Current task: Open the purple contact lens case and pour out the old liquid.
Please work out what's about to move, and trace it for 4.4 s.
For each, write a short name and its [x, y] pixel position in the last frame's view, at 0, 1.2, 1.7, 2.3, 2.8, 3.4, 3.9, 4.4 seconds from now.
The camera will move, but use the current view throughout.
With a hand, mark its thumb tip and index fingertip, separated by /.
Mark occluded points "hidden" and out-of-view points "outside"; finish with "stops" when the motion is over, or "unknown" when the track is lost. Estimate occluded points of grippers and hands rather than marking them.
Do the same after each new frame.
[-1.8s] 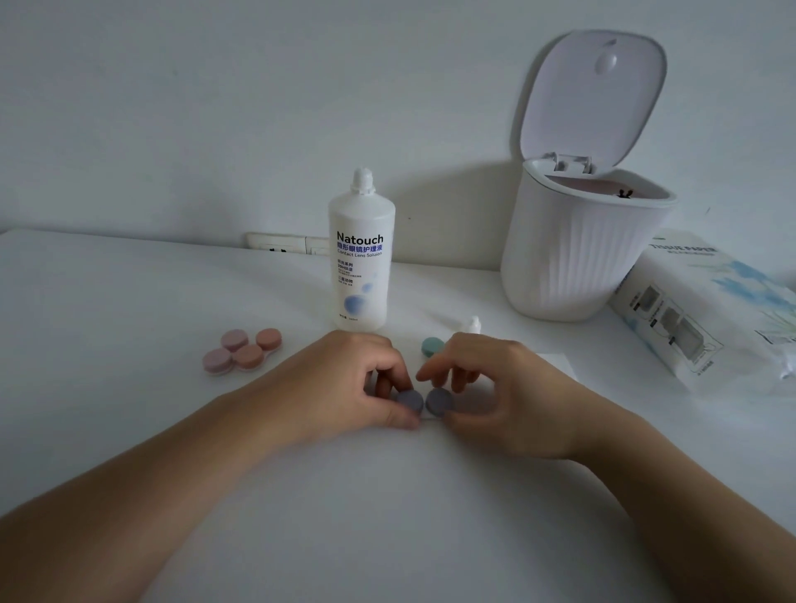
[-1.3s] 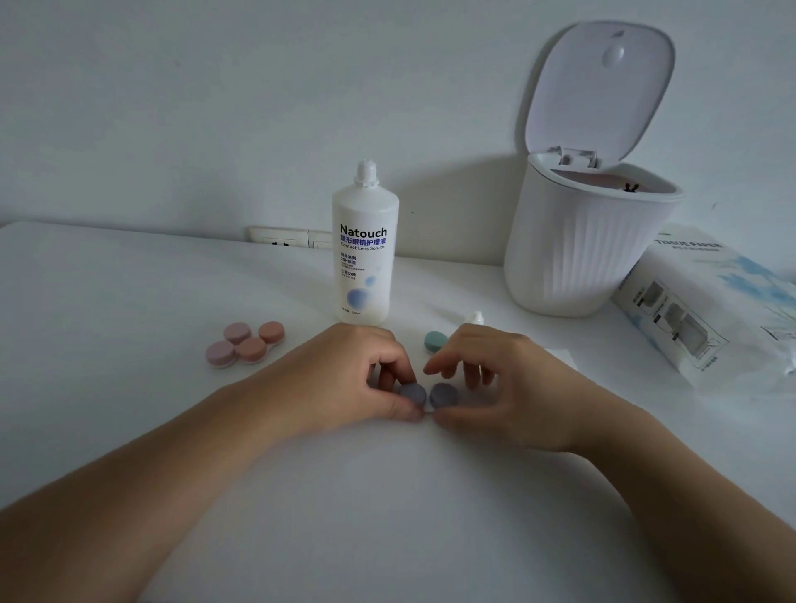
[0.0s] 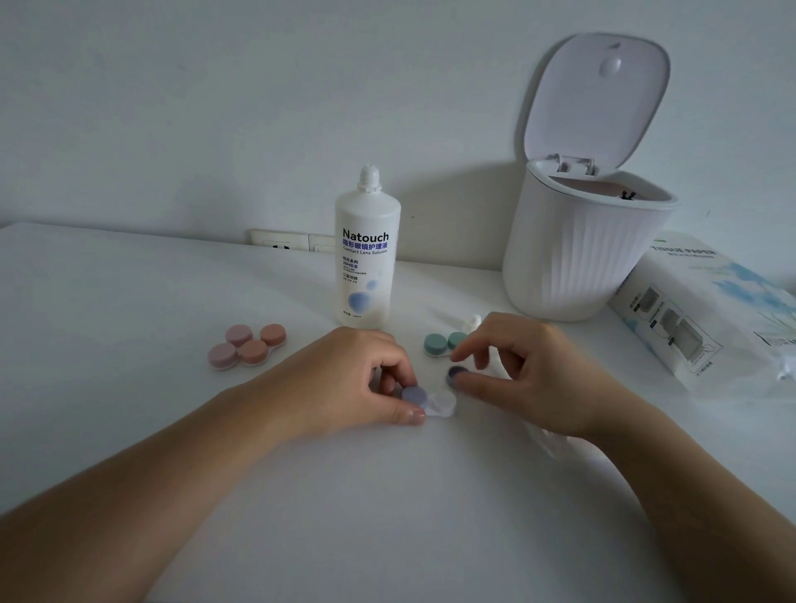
purple lens case cap: [414, 397] [414, 393] [414, 396] [416, 396] [416, 395] [417, 396] [416, 393] [392, 360]
left hand: [427, 416]/[410, 394] [431, 403]/[421, 394] [413, 406]/[438, 372] [433, 427]/[437, 373] [420, 417]/[423, 380] [422, 404]/[445, 378] [418, 406]/[445, 374] [405, 373]/[398, 351]
right hand: [452, 379]/[452, 360] [438, 409]/[461, 409] [441, 408]/[448, 400] [442, 409]/[442, 397] [444, 410]/[446, 398] stops

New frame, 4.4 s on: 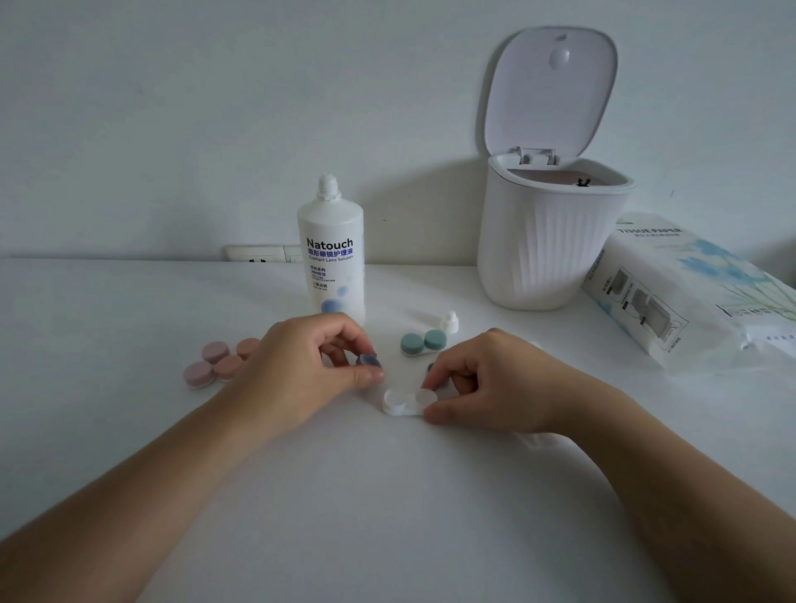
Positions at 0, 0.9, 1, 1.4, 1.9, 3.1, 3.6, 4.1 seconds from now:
translucent white contact lens case base: [409, 403] [411, 402] [411, 402] [413, 403] [412, 399] [525, 148] [539, 169] [546, 156]
white tissue: [539, 440] [539, 440] [539, 440] [539, 440] [515, 390] [570, 364] [569, 360] [574, 359]
left hand: [381, 375]/[372, 354] [400, 416]/[404, 389] [400, 415]/[403, 391] [402, 414]/[404, 394] [401, 408]/[401, 392] [503, 161]/[500, 165] [537, 170]/[540, 156] [557, 133]/[574, 145]
right hand: [424, 409]/[426, 398] [425, 408]/[424, 394] [425, 409]/[423, 396] [479, 361]/[472, 343] [516, 394]/[514, 385] [552, 336]/[556, 345] stops

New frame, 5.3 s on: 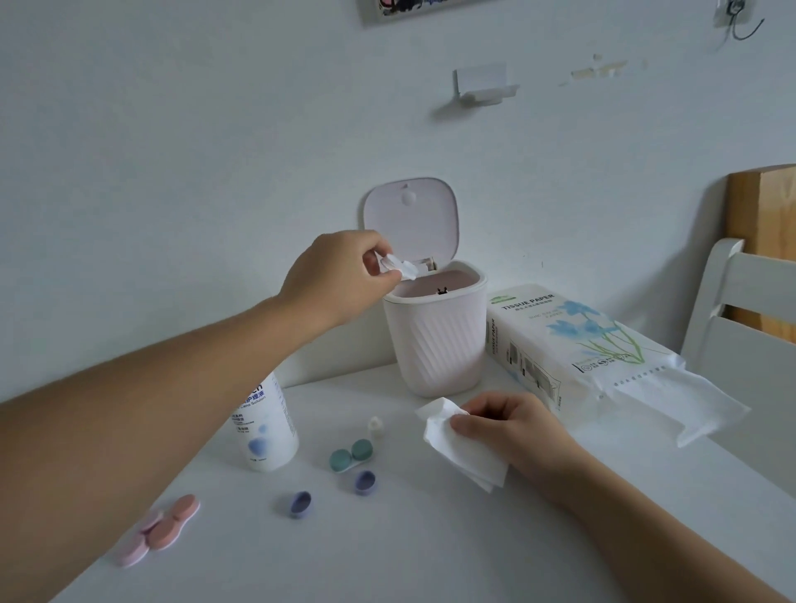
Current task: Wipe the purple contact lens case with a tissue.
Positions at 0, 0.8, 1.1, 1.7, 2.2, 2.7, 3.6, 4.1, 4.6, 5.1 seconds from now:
translucent white contact lens case base: [397, 266] [331, 459] [332, 459] [324, 473] [322, 470] [323, 482] [324, 469] [329, 465] [329, 481] [332, 487]
white tissue: [460, 444] [361, 431] [349, 470] [350, 494] [350, 506] [355, 511] [340, 464] [354, 486] [354, 485] [358, 490]
left hand: [395, 271]/[392, 261] [326, 483]/[323, 453] [330, 480]/[332, 443] [341, 490]/[326, 470] [329, 483]/[331, 458] [337, 497]/[330, 478] [333, 478]/[330, 446] [336, 480]/[338, 449] [348, 494]/[329, 480] [351, 503]/[324, 493]
right hand: [449, 421]/[455, 429] [366, 406]/[370, 416] [343, 449]/[355, 451] [346, 461]/[353, 488] [344, 483]/[359, 505] [346, 486]/[359, 504] [345, 447]/[348, 456] [347, 460]/[364, 483] [348, 456]/[361, 485] [348, 462]/[372, 488]

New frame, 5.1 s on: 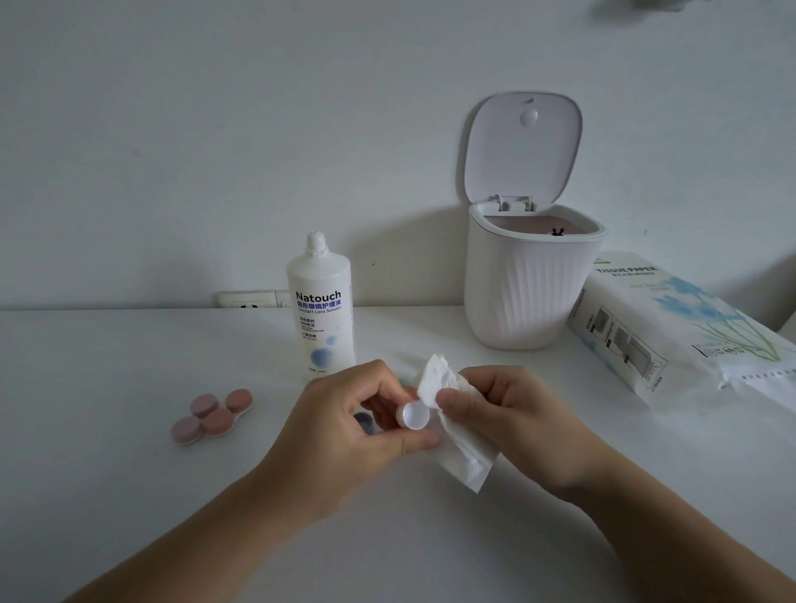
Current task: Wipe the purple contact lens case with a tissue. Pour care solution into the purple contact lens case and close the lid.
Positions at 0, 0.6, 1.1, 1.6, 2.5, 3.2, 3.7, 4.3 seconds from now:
translucent white contact lens case base: [417, 415] [393, 372] [384, 368] [395, 383] [423, 367] [418, 381] [427, 359] [432, 366]
white tissue: [456, 425] [496, 349] [534, 361] [546, 411] [602, 403] stops
white Natouch solution bottle: [321, 310] [321, 310] [321, 310] [321, 310] [321, 310] [330, 313] [346, 327] [343, 334]
left hand: [434, 436]/[409, 420] [396, 389]/[384, 366] [387, 378]/[376, 364] [394, 393]/[388, 375] [330, 332]/[313, 315] [357, 342]/[321, 298] [342, 368]/[335, 304] [325, 362]/[332, 304]
right hand: [439, 394]/[450, 425] [511, 334]/[498, 341] [559, 367]/[532, 361] [515, 420]/[516, 392] [431, 375]/[426, 366] [422, 390]/[420, 374] [434, 368]/[429, 347] [437, 377]/[434, 356]

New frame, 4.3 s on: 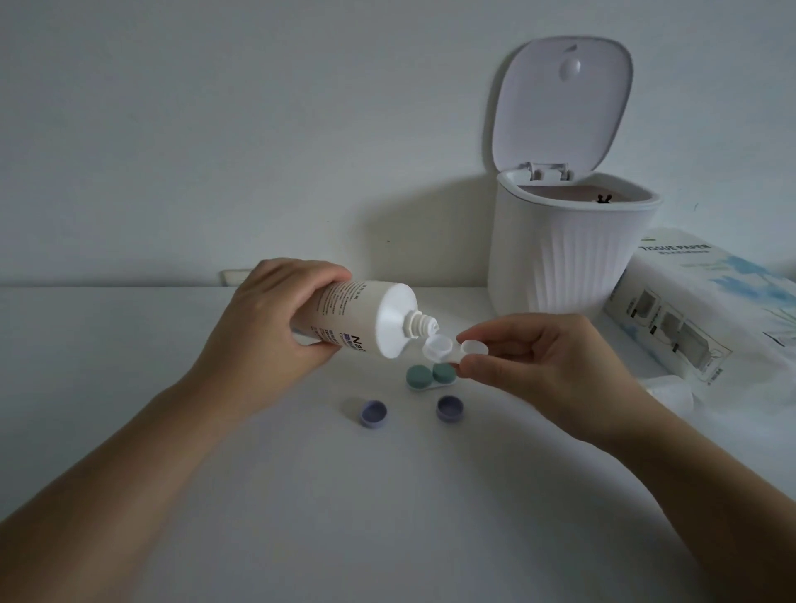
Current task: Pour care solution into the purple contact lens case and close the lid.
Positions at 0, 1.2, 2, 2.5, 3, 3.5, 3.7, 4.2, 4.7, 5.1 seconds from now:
translucent white contact lens case base: [455, 351] [449, 365] [446, 367] [444, 367] [442, 367] [446, 358] [446, 357] [444, 364] stops
white Natouch solution bottle: [354, 315] [350, 315] [351, 317] [350, 316] [349, 317] [343, 307] [340, 303] [352, 315] stops
left hand: [335, 344]/[343, 280] [318, 332]/[342, 277] [315, 331]/[341, 279] [317, 333]/[342, 280] [317, 334]/[342, 280] [330, 335]/[332, 272] [326, 336]/[327, 271] [325, 336]/[341, 277] [320, 332]/[341, 281] [319, 332]/[341, 280]
right hand: [462, 364]/[457, 340] [454, 378]/[452, 360] [449, 377]/[449, 362] [448, 377]/[448, 362] [449, 380]/[448, 367] [451, 370]/[450, 349] [453, 370]/[456, 353] [453, 376]/[456, 360] stops

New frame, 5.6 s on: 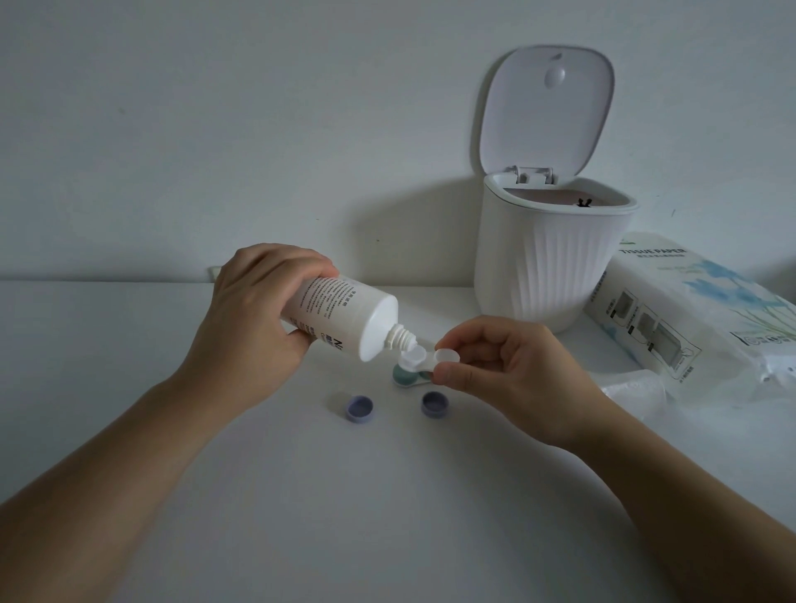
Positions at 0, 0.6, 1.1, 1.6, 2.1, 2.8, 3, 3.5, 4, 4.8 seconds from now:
translucent white contact lens case base: [428, 361] [427, 362] [428, 359] [426, 374] [430, 452] [410, 453] [401, 453] [416, 421] [429, 375] [439, 377]
white Natouch solution bottle: [337, 312] [337, 315] [334, 304] [330, 294] [336, 295] [339, 302] [340, 305] [341, 310] [339, 316] [348, 326]
left hand: [312, 329]/[330, 276] [306, 327]/[329, 278] [318, 331]/[323, 268] [327, 334]/[319, 262] [330, 336]/[324, 267] [329, 341]/[327, 270] [329, 343]/[329, 273] [324, 343]/[329, 276] [324, 343]/[330, 282] [325, 342]/[341, 288]
right hand: [435, 372]/[440, 357] [434, 374]/[439, 359] [437, 370]/[439, 357] [439, 382]/[433, 362] [442, 465]/[435, 438] [409, 487]/[427, 450] [396, 487]/[413, 450] [429, 439]/[427, 424] [443, 387]/[435, 372] [453, 385]/[446, 379]

